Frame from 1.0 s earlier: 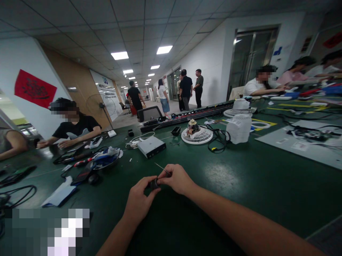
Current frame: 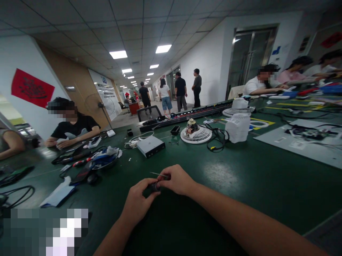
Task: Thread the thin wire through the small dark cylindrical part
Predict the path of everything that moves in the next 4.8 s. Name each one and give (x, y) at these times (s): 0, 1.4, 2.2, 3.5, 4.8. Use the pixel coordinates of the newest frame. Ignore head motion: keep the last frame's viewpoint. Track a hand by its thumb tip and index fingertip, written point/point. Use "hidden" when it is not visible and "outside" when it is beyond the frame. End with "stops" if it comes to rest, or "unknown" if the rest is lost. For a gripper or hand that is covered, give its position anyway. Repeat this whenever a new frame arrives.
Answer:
small dark cylindrical part: (153, 188) (155, 188) (148, 182) (150, 185) (151, 186)
left hand: (158, 192)/(159, 183) (158, 192)/(158, 184) (152, 184)/(149, 178) (153, 188)/(153, 180) (159, 189)/(156, 181)
right hand: (157, 186)/(157, 183) (157, 188)/(158, 183) (164, 177)/(160, 177) (167, 174)/(166, 173) (159, 182)/(157, 181)

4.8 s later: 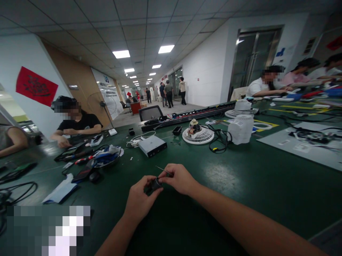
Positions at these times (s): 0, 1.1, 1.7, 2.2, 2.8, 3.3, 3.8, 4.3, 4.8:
small dark cylindrical part: (153, 186) (153, 189) (152, 187) (151, 186) (146, 182) (152, 186) (158, 188) (159, 189) (149, 181)
small screwdriver with thin metal shaft: (166, 171) (162, 180) (164, 179) (164, 183) (167, 186) (166, 171) (166, 173) (164, 177) (161, 170)
left hand: (161, 189)/(158, 180) (158, 191)/(160, 184) (156, 190)/(157, 183) (156, 189)/(155, 182) (150, 185)/(148, 179) (156, 188)/(155, 180) (160, 192)/(159, 182) (161, 193)/(158, 189) (153, 182)/(147, 182)
right hand: (161, 181)/(159, 180) (160, 186)/(159, 184) (166, 180)/(162, 180) (167, 185)/(163, 184) (170, 203)/(171, 195) (162, 180)/(161, 178) (160, 189)/(164, 184) (161, 189)/(163, 185) (167, 172)/(159, 170)

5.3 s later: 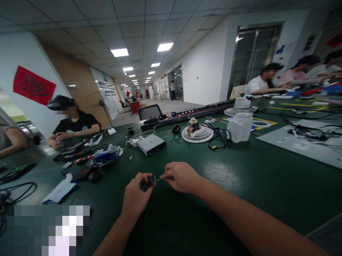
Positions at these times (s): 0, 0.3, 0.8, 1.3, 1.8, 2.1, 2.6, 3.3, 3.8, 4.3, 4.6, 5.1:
small screwdriver with thin metal shaft: (162, 178) (162, 177) (164, 176) (164, 178) (168, 167) (164, 171) (163, 172) (161, 173) (158, 174) (161, 169) (160, 176) (161, 179)
left hand: (152, 184)/(148, 184) (152, 185)/(148, 185) (154, 186)/(150, 186) (155, 188)/(152, 187) (152, 188)/(154, 179) (148, 185)/(150, 176) (150, 184)/(147, 176) (157, 188)/(158, 178) (158, 188)/(158, 179) (154, 183)/(153, 176) (153, 183)/(151, 176) (151, 184)/(153, 178)
right hand: (166, 178)/(160, 178) (166, 178)/(160, 177) (167, 178)/(162, 178) (167, 180)/(163, 180) (169, 170)/(169, 172) (159, 181)/(163, 174) (161, 180)/(161, 178) (158, 183)/(158, 180) (155, 182)/(156, 181) (162, 168)/(161, 166) (164, 178)/(160, 176) (164, 181)/(159, 180)

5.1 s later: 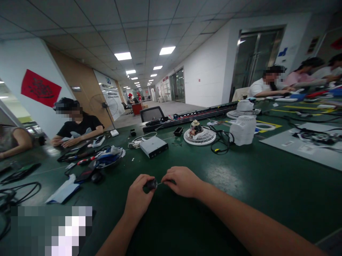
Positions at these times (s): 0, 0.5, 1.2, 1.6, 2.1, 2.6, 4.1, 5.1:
small dark cylindrical part: (151, 186) (152, 187) (152, 186) (154, 185) (156, 186) (158, 189) (152, 186) (150, 185)
small screwdriver with thin metal shaft: (164, 182) (164, 180) (169, 176) (165, 173) (165, 173) (165, 176) (166, 182) (166, 175)
left hand: (153, 187)/(155, 180) (155, 188)/(157, 181) (156, 188)/(157, 180) (159, 189)/(158, 177) (160, 191)/(159, 180) (160, 193)/(162, 184) (155, 189)/(157, 181) (154, 185)/(153, 178)
right hand: (166, 183)/(162, 183) (167, 181)/(162, 182) (168, 184)/(171, 179) (164, 177)/(161, 174) (162, 183)/(162, 180) (161, 190)/(161, 184) (170, 184)/(164, 184) (165, 181)/(163, 179)

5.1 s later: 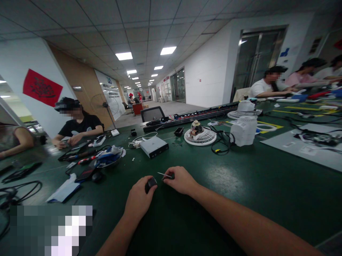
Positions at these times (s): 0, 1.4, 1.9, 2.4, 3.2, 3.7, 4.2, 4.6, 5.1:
small dark cylindrical part: (151, 184) (157, 184) (151, 183) (154, 184) (151, 185) (156, 188) (157, 187) (152, 185) (153, 187)
left hand: (154, 185)/(154, 178) (159, 188)/(159, 180) (155, 185)/(153, 179) (156, 188)/(157, 180) (153, 187)/(153, 180) (160, 191)/(160, 182) (160, 191)/(162, 183) (155, 186)/(154, 180) (156, 187)/(158, 182)
right hand: (165, 180)/(164, 179) (164, 176)/(164, 176) (170, 177)/(164, 177) (168, 180)/(164, 180) (165, 181)/(165, 178) (164, 184)/(163, 183) (164, 185)/(162, 183) (166, 173)/(167, 176) (166, 182)/(166, 183)

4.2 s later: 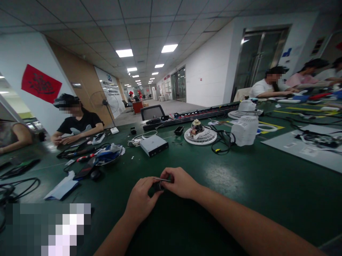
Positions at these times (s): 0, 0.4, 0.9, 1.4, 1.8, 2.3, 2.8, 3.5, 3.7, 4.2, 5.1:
small dark cylindrical part: (157, 186) (151, 185) (153, 186) (152, 186) (153, 185) (155, 187) (148, 182) (156, 185) stops
small screwdriver with thin metal shaft: (164, 180) (167, 173) (166, 181) (165, 183) (165, 182) (168, 182) (165, 184) (167, 172) (165, 176) stops
left hand: (160, 191)/(161, 183) (154, 186)/(154, 180) (156, 187)/(157, 182) (154, 187)/(157, 182) (155, 188)/(158, 182) (156, 189)/(160, 182) (151, 184)/(151, 177) (160, 189)/(160, 179) (161, 191)/(161, 181) (159, 188)/(158, 178) (158, 189)/(159, 180)
right hand: (163, 184)/(161, 182) (165, 173)/(166, 176) (166, 182)/(165, 182) (165, 185)/(165, 186) (165, 183)/(164, 184) (167, 184)/(168, 186) (166, 199)/(168, 192) (162, 181)/(163, 180) (162, 185)/(162, 180) (161, 181)/(160, 181) (162, 181)/(162, 180)

